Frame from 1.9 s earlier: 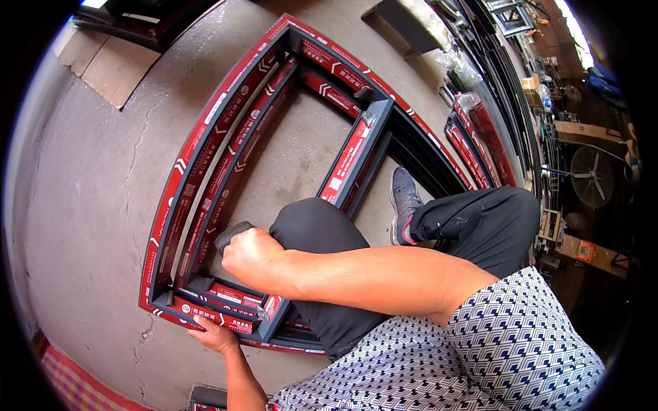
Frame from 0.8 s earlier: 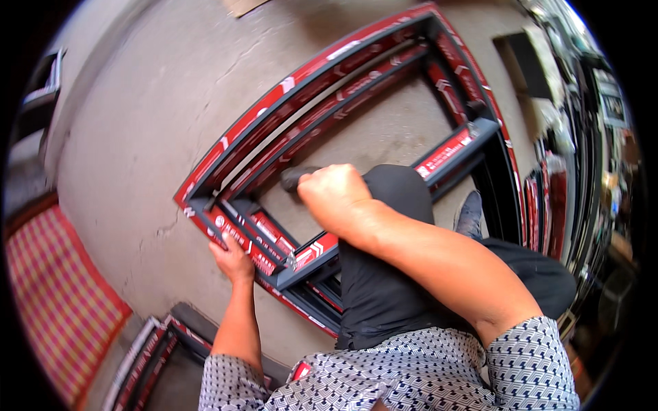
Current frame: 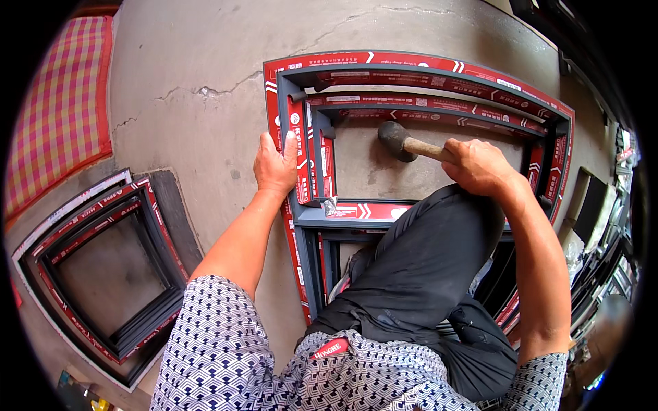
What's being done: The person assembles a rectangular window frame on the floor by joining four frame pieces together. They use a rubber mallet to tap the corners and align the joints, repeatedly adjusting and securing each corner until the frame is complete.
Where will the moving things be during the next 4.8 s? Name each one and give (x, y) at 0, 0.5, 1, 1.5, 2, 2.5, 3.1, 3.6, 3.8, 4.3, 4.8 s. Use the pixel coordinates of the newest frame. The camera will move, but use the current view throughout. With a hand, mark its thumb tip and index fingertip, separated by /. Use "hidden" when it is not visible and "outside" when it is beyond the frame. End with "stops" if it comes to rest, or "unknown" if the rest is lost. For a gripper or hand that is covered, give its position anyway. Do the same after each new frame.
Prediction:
rubber mallet with wooden handle: (419, 148) (418, 150) (368, 138) (360, 121) (366, 117) (458, 134) (486, 180) (482, 181) (485, 182) (522, 165) (522, 140)
long red-taped frame piece: (432, 72) (432, 72) (432, 72) (432, 72) (432, 72) (432, 72) (431, 56) (438, 64) (446, 69) (458, 78) (454, 81)
red-taped window frame with crossbar: (406, 216) (406, 216) (406, 216) (406, 216) (406, 216) (406, 216) (438, 203) (432, 206) (434, 208) (443, 216) (449, 224)
left hand: (293, 134)/(278, 139) (294, 134)/(281, 141) (295, 135)/(282, 141) (295, 135)/(283, 141) (295, 133)/(283, 139) (282, 133)/(269, 129) (410, 77)/(392, 36) (436, 82)/(414, 55) (437, 87)/(418, 59) (469, 98)/(457, 68) (465, 99)/(450, 70)
right hand: (451, 165)/(454, 159) (446, 160)/(453, 160) (421, 129)/(411, 123) (406, 115)/(400, 110) (409, 124)/(407, 119) (486, 161)/(485, 159) (485, 210)/(489, 210) (480, 212)/(487, 210) (483, 211)/(489, 211) (512, 166)/(504, 172) (508, 125)/(504, 134)

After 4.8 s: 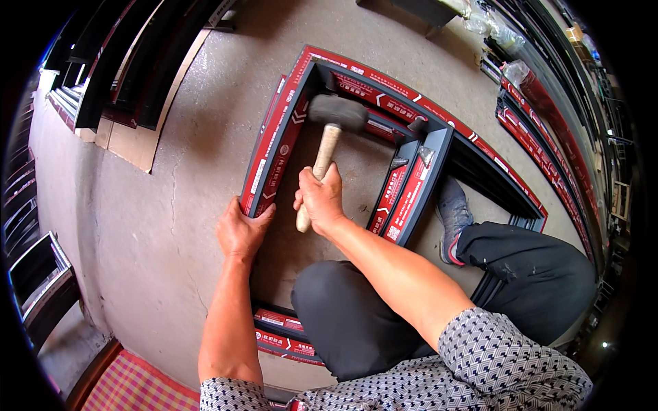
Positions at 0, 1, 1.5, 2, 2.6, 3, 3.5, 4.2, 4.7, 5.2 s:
rubber mallet with wooden handle: (329, 142) (327, 150) (345, 142) (342, 149) (336, 161) (314, 171) (320, 179) (335, 187) (304, 244) (279, 279)
long red-taped frame piece: (263, 180) (261, 176) (259, 177) (261, 178) (260, 177) (258, 180) (258, 180) (252, 198) (250, 202) (254, 197)
red-taped window frame with crossbar: (401, 228) (395, 234) (396, 234) (398, 237) (395, 235) (394, 236) (394, 236) (383, 247) (392, 243) (391, 249)
left hand: (273, 207)/(246, 206) (272, 209)/(246, 212) (271, 209)/(245, 214) (271, 209)/(245, 214) (272, 209)/(244, 214) (270, 209)/(244, 216) (269, 209)/(242, 217) (264, 220)/(243, 222) (256, 243)/(241, 240) (258, 243)/(240, 240)
right hand: (306, 165)/(317, 168) (297, 165)/(305, 172) (309, 156)/(316, 165) (301, 165)/(307, 174) (302, 181)/(309, 188) (286, 190)/(294, 198) (285, 198)/(294, 205) (350, 213)/(360, 207) (325, 215)/(316, 219) (293, 255)/(287, 257)

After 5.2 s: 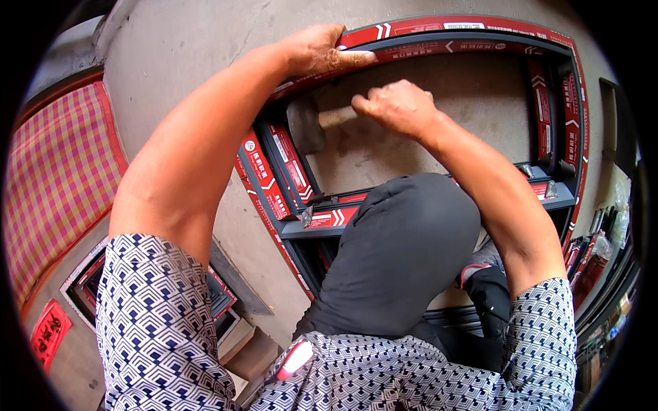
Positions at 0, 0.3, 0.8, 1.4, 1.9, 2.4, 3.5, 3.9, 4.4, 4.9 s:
rubber mallet with wooden handle: (334, 117) (338, 112) (388, 143) (394, 143) (534, 102) (568, 102) (469, 132) (446, 133) stops
long red-taped frame piece: (386, 41) (389, 39) (383, 41) (391, 37) (394, 34) (394, 28) (393, 75) (397, 107) (393, 91) (417, 103)
left hand: (374, 63)/(345, 49) (373, 66)/(343, 45) (361, 66)/(359, 15) (344, 69)/(366, 23) (341, 63)/(354, 18) (342, 60)/(346, 24) (374, 78)/(386, 34) (383, 102)/(395, 78) (378, 98)/(385, 81) (383, 122)/(377, 98)
right hand: (375, 112)/(367, 108) (377, 113)/(371, 110) (421, 146)/(421, 141) (421, 157)/(426, 151) (533, 133)/(542, 137) (561, 131)/(559, 137) (487, 162)/(497, 158) (471, 159)/(478, 147) (470, 160)/(476, 148) (465, 153)/(473, 146)

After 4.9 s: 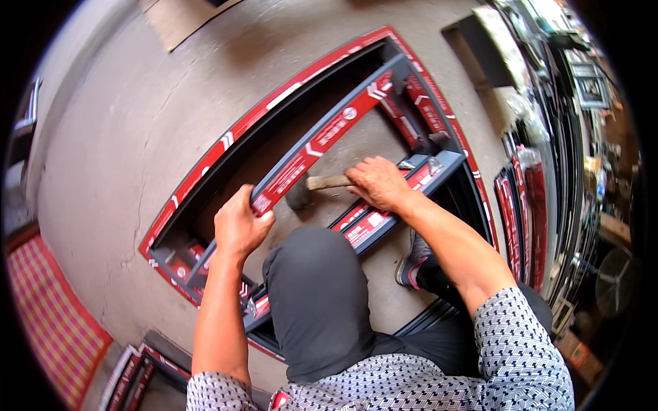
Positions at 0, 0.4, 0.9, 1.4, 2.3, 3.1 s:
rubber mallet with wooden handle: (321, 183) (328, 178) (338, 177) stops
long red-taped frame piece: (286, 177) (284, 169) (279, 187) (417, 304) hidden hidden
left hand: (267, 209)/(254, 191) (269, 211)/(248, 200) (273, 249)/(251, 250) (348, 410)/outside unknown
right hand: (350, 189)/(354, 179) (346, 194)/(353, 187) (350, 210)/(358, 208) (500, 200)/(452, 220) unknown

